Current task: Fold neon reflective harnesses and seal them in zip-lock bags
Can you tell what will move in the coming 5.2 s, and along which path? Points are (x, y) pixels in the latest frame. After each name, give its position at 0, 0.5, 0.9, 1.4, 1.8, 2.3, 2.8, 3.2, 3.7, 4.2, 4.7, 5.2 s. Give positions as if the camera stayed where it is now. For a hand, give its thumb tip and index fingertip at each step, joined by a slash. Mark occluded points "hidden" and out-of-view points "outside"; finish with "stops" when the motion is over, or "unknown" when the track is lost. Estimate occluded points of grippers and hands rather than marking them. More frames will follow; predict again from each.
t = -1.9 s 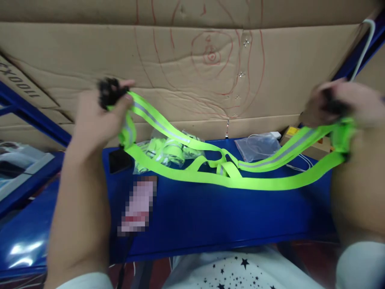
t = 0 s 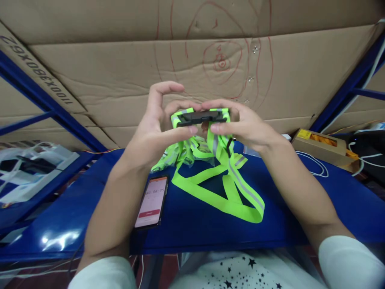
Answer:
neon reflective harness: (217, 161) (218, 153) (214, 144) (207, 153) (209, 149) (206, 151) (206, 143) (211, 130) (215, 144) (214, 144) (208, 138) (207, 140)
left hand: (197, 131)/(185, 92) (202, 157)/(214, 135) (216, 133)/(216, 105) (220, 136)/(216, 125) (211, 130)/(222, 125) (204, 123)/(205, 109) (210, 127)/(199, 93) (207, 128)/(208, 101) (197, 109)/(212, 120) (221, 153)/(223, 116) (201, 136)/(219, 104) (200, 129)/(204, 112)
right hand: (207, 131)/(201, 110) (222, 130)/(207, 88) (216, 117)/(209, 89) (214, 146)/(199, 118) (213, 126)/(206, 108) (220, 145)/(199, 127) (203, 133)/(196, 100) (210, 114)/(210, 102) (221, 127)/(200, 122) (219, 149)/(206, 122) (211, 140)/(202, 120) (217, 134)/(192, 125)

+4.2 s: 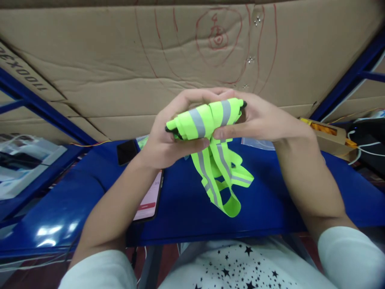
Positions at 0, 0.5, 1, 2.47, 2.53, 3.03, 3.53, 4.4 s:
neon reflective harness: (209, 132) (202, 125) (201, 128) (209, 125) (211, 125) (215, 121) (198, 134) (182, 116)
left hand: (218, 143)/(219, 98) (191, 121)/(214, 84) (192, 116)/(198, 96) (218, 130)/(204, 95) (220, 134)/(207, 94) (226, 139)/(226, 131) (191, 104)/(201, 107) (201, 134)/(182, 90)
right hand: (215, 138)/(200, 107) (205, 127)/(194, 104) (213, 121)/(183, 110) (209, 119)/(208, 107) (210, 115)/(210, 106) (212, 115)/(207, 96) (204, 128)/(181, 119) (187, 145)/(185, 139)

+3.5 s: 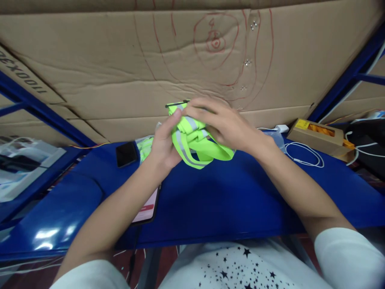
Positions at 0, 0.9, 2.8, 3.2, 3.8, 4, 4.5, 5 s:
neon reflective harness: (196, 136) (179, 118) (169, 150) (180, 162) (206, 179) (213, 180) (218, 184) (206, 188)
clear zip-lock bag: (274, 140) (274, 140) (246, 139) (237, 142) (221, 157) (220, 156) (222, 155) (205, 156)
left hand: (188, 107)/(199, 110) (198, 136)/(179, 93) (177, 150)/(174, 144) (182, 171)/(177, 158) (208, 178)/(207, 172) (220, 180)/(213, 175) (223, 191)/(212, 185) (212, 184)/(198, 185)
right hand: (202, 130)/(179, 122) (185, 148)/(183, 141) (236, 150)/(235, 150) (229, 154)/(228, 154) (216, 173)/(217, 175) (220, 160)/(219, 164) (223, 162)/(217, 159) (228, 168)/(225, 168)

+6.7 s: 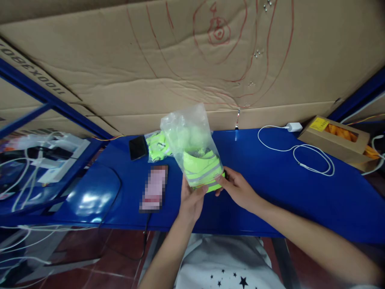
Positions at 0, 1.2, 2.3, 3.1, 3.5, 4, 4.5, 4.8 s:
neon reflective harness: (203, 169) (202, 167) (211, 190) (212, 207) (211, 215) (213, 216) stops
clear zip-lock bag: (192, 146) (196, 164) (213, 187) (212, 202) (211, 209) (213, 211) stops
left hand: (206, 184)/(195, 164) (211, 175)/(213, 170) (215, 186)/(219, 175) (194, 181)/(206, 180) (192, 185)/(203, 184) (201, 191)/(206, 186) (197, 189)/(203, 186) (198, 190)/(204, 187)
right hand: (214, 178)/(211, 177) (213, 178)/(225, 181) (230, 187)/(223, 182) (230, 179)/(233, 179) (226, 183)/(230, 185) (225, 184)/(229, 185) (227, 185)/(229, 186) (228, 185)/(232, 187)

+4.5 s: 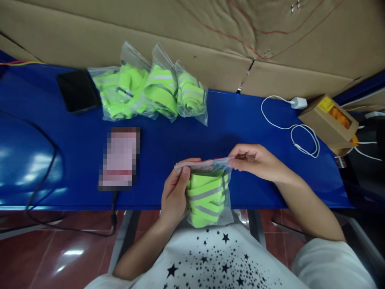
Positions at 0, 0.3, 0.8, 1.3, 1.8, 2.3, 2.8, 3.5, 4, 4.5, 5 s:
neon reflective harness: (207, 197) (209, 197) (209, 198) (211, 202) (215, 207) (219, 210) (220, 215) (224, 216) (235, 199) (211, 165) (260, 116)
clear zip-lock bag: (208, 192) (209, 191) (209, 193) (211, 196) (215, 200) (218, 203) (220, 209) (225, 212) (237, 195) (212, 157) (261, 113)
left hand: (186, 166)/(194, 162) (188, 166)/(196, 163) (190, 166)/(198, 159) (195, 168)/(202, 161) (213, 183)/(209, 160) (217, 189)/(211, 160) (223, 197)/(216, 161) (228, 204)/(220, 164) unknown
right hand: (229, 164)/(229, 164) (228, 164)/(232, 166) (228, 164)/(228, 164) (227, 166)/(228, 168) (224, 170)/(225, 171) (222, 175)/(224, 175) (219, 181)/(222, 179) (214, 183)/(217, 183) (235, 163)/(231, 165) (224, 167)/(217, 150) (269, 112)/(272, 109)

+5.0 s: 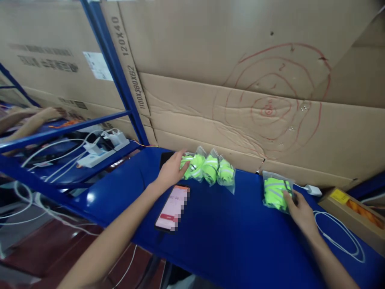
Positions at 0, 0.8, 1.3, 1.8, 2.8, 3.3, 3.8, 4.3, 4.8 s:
neon reflective harness: (188, 165) (188, 165) (188, 165) (179, 159) (229, 191) (224, 190) (224, 193) (237, 181) (245, 181)
clear zip-lock bag: (188, 164) (188, 164) (188, 164) (179, 158) (227, 192) (225, 198) (224, 198) (233, 190) (279, 155)
left hand: (190, 162)/(187, 151) (182, 177)/(186, 163) unknown

